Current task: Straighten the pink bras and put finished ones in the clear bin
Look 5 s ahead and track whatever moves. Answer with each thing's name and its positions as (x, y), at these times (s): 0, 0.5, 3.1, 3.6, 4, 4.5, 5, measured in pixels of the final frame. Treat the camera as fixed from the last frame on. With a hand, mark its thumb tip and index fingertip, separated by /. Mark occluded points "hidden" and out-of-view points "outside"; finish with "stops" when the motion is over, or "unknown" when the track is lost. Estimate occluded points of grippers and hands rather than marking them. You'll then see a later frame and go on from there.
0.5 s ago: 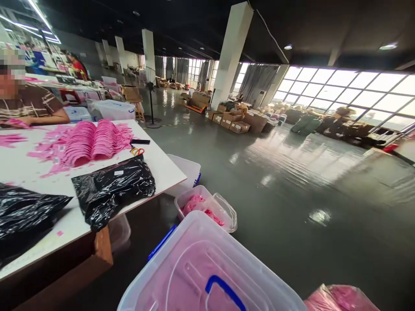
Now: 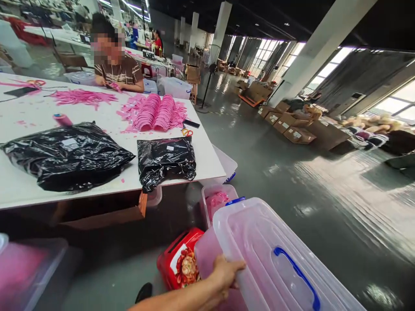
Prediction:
clear lid with blue handle: (289, 268) (270, 214) hidden (243, 146) (208, 148) (202, 146) (199, 145)
clear bin with blue latches: (253, 276) (261, 230) (233, 208) stops
left hand: (247, 263)/(243, 260) (241, 228)/(239, 227) (216, 212)/(217, 213) (183, 223)/(183, 219) (145, 194)/(147, 190) (152, 171)/(158, 163) (157, 167)/(158, 169)

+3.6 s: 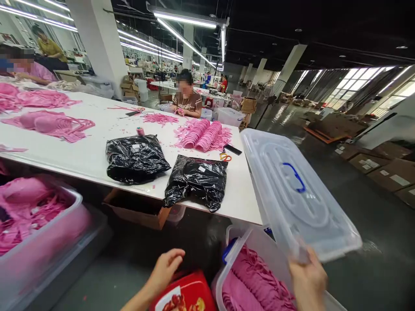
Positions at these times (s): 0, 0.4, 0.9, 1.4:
clear lid with blue handle: (296, 190) (243, 178) (235, 173) (231, 171)
left hand: (183, 260)/(186, 254) (161, 204)/(165, 201) (177, 184)/(184, 178) (183, 182)/(184, 183)
right hand: (304, 239)/(295, 233) (241, 197)/(238, 197) (227, 195)/(227, 204) (188, 185)/(189, 184)

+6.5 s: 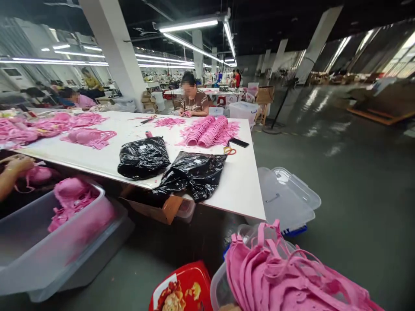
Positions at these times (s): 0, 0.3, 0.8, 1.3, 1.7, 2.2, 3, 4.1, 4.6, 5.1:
flat black plastic bag: (193, 175) (193, 175) (193, 175) (193, 175) (193, 175) (193, 175) (193, 175) (193, 175) (193, 175) (233, 182)
stack of pink bras: hidden (182, 257) (136, 191) (116, 162) (162, 164) (177, 171) (177, 172) (172, 160) stops
white paper slip: hidden hidden hidden hidden hidden (140, 152) (119, 165) (156, 174) (216, 213) (294, 263)

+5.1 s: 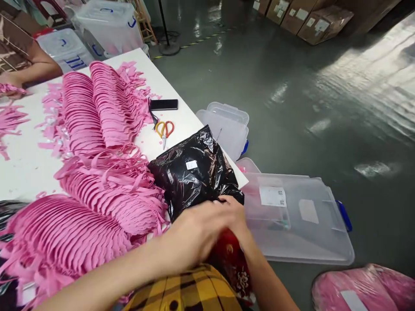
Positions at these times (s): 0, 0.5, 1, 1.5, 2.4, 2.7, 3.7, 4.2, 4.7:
flat black plastic bag: (198, 177) (198, 185) (194, 184) (195, 185) (201, 188) (203, 190) (195, 179) stops
stack of pink bras: (88, 220) (88, 220) (88, 220) (88, 220) (88, 220) (88, 220) (88, 220) (114, 228) (116, 226)
left hand: (214, 229)/(223, 223) (211, 194)/(210, 198) (204, 193)/(204, 196) (208, 193)/(210, 194) (192, 178)/(196, 179) (211, 219)/(220, 212) (160, 252)/(164, 240) (101, 290)/(91, 276) (110, 270)/(112, 254)
right hand: (216, 204)/(217, 200) (217, 200)/(217, 200) (222, 200)/(219, 203) (229, 203)/(225, 204) (252, 206)/(254, 213) (254, 219)/(251, 212) (191, 202)/(189, 197) (135, 252)/(127, 234) (154, 226)/(131, 222)

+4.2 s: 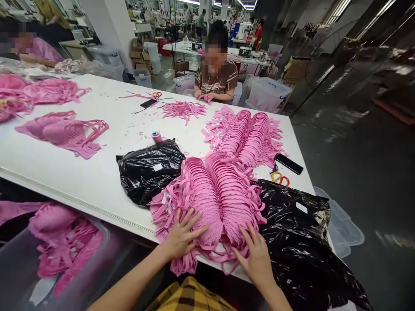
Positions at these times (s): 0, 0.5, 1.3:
stack of pink bras: (211, 206) (204, 205) (203, 209)
left hand: (199, 241)/(208, 227) (207, 234)/(217, 226) (196, 249)/(191, 250)
right hand: (234, 245)/(240, 227) (251, 241)/(241, 220) (249, 251)/(240, 246)

